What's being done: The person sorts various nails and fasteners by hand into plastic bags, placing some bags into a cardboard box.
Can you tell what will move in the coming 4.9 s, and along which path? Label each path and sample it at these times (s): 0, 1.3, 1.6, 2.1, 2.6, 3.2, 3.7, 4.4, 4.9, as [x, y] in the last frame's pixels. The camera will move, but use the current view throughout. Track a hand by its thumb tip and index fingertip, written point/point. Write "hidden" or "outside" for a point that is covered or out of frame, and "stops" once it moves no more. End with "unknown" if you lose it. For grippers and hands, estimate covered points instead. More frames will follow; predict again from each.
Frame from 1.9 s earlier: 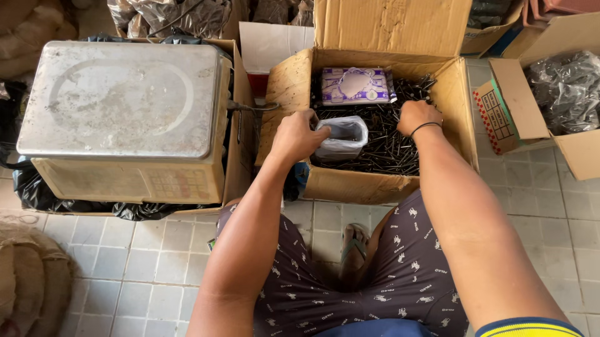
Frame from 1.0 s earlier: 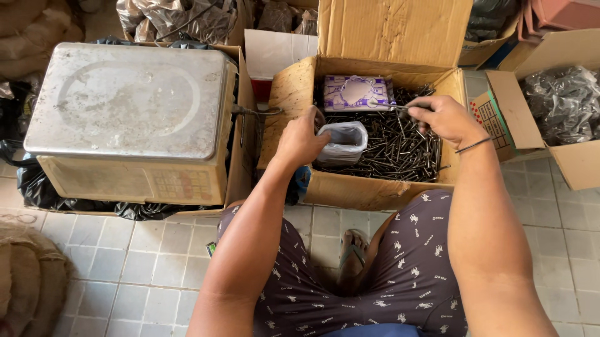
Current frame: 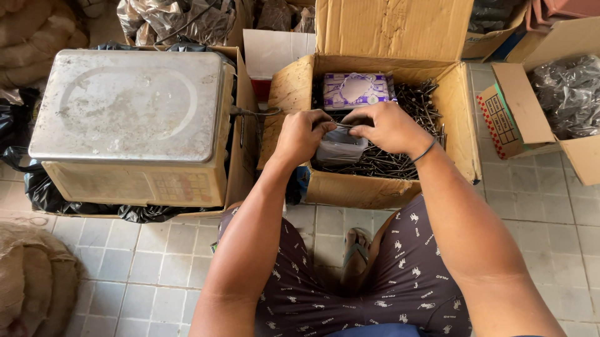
translucent plastic bag of nails: [341, 147] [334, 147] [338, 146] [347, 142] [327, 106] [94, 55] [87, 79] [113, 97] [197, 43]
left hand: [334, 121]/[334, 119] [322, 128]/[320, 120] [322, 129]/[319, 121] [341, 138]/[333, 118] [293, 86]/[287, 72] [20, 22]/outside [26, 50]/[18, 41] [95, 91]/[66, 78] [160, 6]/[138, 10]
right hand: [350, 129]/[342, 122] [350, 136]/[347, 136] [346, 126]/[351, 118] [363, 129]/[367, 122] [353, 80]/[348, 72] [114, 5]/outside [73, 41]/[105, 17] [124, 63]/[121, 58] outside

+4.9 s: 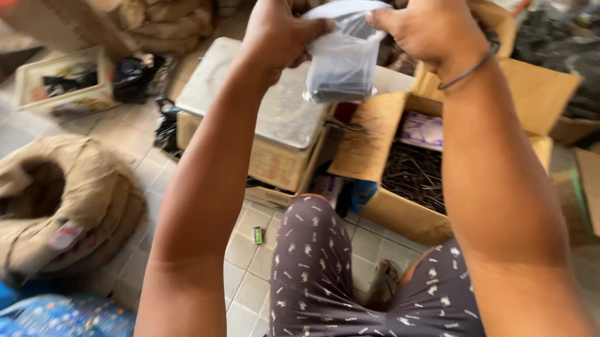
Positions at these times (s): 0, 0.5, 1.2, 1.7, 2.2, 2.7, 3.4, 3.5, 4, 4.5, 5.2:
translucent plastic bag of nails: [343, 54] [443, 155] [433, 175] [434, 178] [435, 177] [434, 177] [431, 176] [431, 175] [431, 175] [432, 175] [425, 180]
bunch of long nails: hidden hidden hidden [480, 183] [526, 158] [491, 166] [490, 171] [490, 171] [495, 164] [473, 153] [448, 144]
left hand: [335, 23]/[318, 22] [440, 136]/[431, 136] [427, 155]/[420, 164] [427, 163]/[421, 167] [425, 157]/[421, 162] [424, 156]/[421, 162] [423, 155]/[418, 159] [423, 154]/[418, 158] [423, 154]/[419, 158] [423, 155]/[422, 157] [433, 158]/[434, 159]
right hand: [366, 17]/[403, 19] [464, 146]/[470, 142] [476, 198]/[476, 186] [476, 185]/[477, 184] [516, 149]/[523, 154] [478, 168]/[485, 170] [488, 169]/[485, 169] [485, 171]/[487, 162] [493, 160]/[497, 142] [498, 122]/[497, 124] [463, 115]/[460, 125]

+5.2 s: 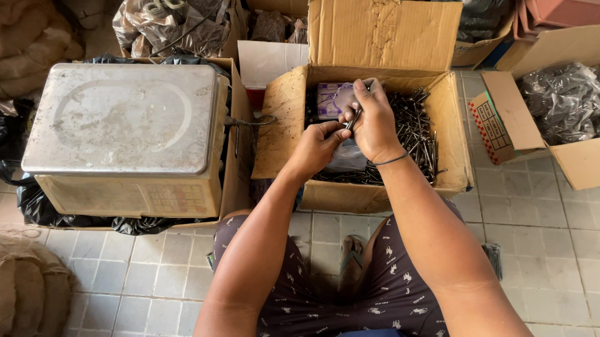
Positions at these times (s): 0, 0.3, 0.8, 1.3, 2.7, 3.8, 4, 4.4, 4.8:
left hand: [347, 131]/[350, 131] [345, 133]/[348, 133] [346, 135]/[348, 136] [340, 130]/[342, 120] [329, 131]/[333, 124] [335, 134]/[338, 142] stops
right hand: [357, 80]/[359, 91] [344, 94]/[351, 80] [345, 113]/[354, 117] [362, 117]/[364, 115] [345, 146]/[352, 143] [423, 134]/[427, 135] [410, 140]/[419, 132] [425, 132]/[426, 133] [428, 119]/[426, 118]

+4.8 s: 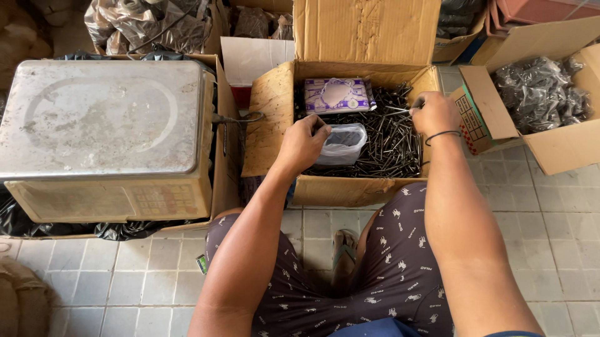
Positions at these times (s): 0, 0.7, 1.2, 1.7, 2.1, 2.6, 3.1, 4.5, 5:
translucent plastic bag of nails: [342, 144] [341, 144] [338, 144] [339, 146] [339, 146] [338, 146] [333, 149] [327, 145] [331, 143]
bunch of long nails: [401, 111] [370, 105] [345, 110] [342, 107] [340, 102] [340, 104] [325, 114] hidden hidden
left hand: [324, 124]/[325, 132] [330, 125]/[326, 111] [324, 111]/[331, 109] [327, 116]/[328, 131] [328, 116]/[328, 131] [327, 115]/[326, 128] [329, 116]/[323, 125] [324, 122]/[327, 117] [321, 124]/[321, 117]
right hand: [413, 111]/[411, 110] [394, 101]/[394, 98] [356, 101]/[357, 97] [342, 100]/[343, 91] [348, 95]/[351, 71] [346, 112]/[338, 81] [337, 111]/[336, 112] [338, 136]/[341, 141] [339, 137]/[344, 136]

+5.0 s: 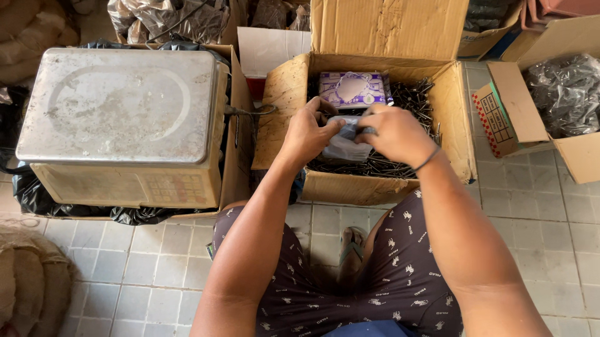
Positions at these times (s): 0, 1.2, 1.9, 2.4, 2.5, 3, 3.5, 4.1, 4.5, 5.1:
translucent plastic bag of nails: [346, 140] [261, 22] [101, 49] [102, 55] [105, 54] [105, 51] [123, 69] [129, 90] [165, 94] [165, 94]
left hand: [336, 120]/[336, 113] outside outside [6, 20]/[1, 53] [11, 32]/[18, 53] [37, 45]/[31, 62] [38, 56]/[46, 71] [75, 54]/[46, 49] [73, 27]/[61, 47] [332, 103]/[328, 105]
right hand: [355, 134]/[360, 133] outside outside outside outside outside [103, 74]/[157, 84] [143, 147]/[148, 101] [373, 93]/[382, 88] [369, 154]/[364, 132]

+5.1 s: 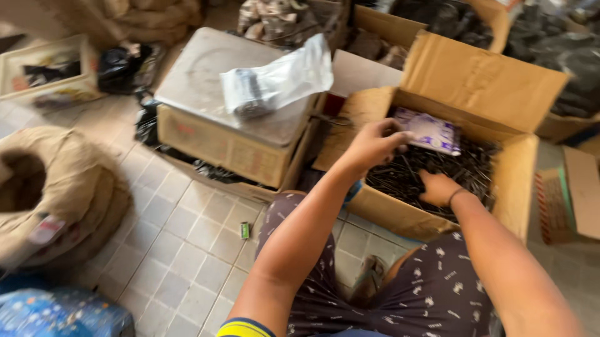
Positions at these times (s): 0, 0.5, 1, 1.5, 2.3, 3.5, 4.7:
bunch of long nails: hidden hidden hidden hidden [428, 168] [416, 155] [366, 83]
left hand: [411, 135]/[406, 136] [409, 138]/[405, 139] [404, 137]/[401, 139] [403, 142]/[401, 142] [400, 144]/[399, 145] [413, 134]/[410, 121] [341, 48]/[310, 44]
right hand: [417, 195]/[418, 174] [432, 185]/[432, 182] [424, 175]/[423, 164] [412, 173]/[417, 175] [429, 171]/[429, 169] [416, 155]/[408, 152] [376, 89]/[373, 85]

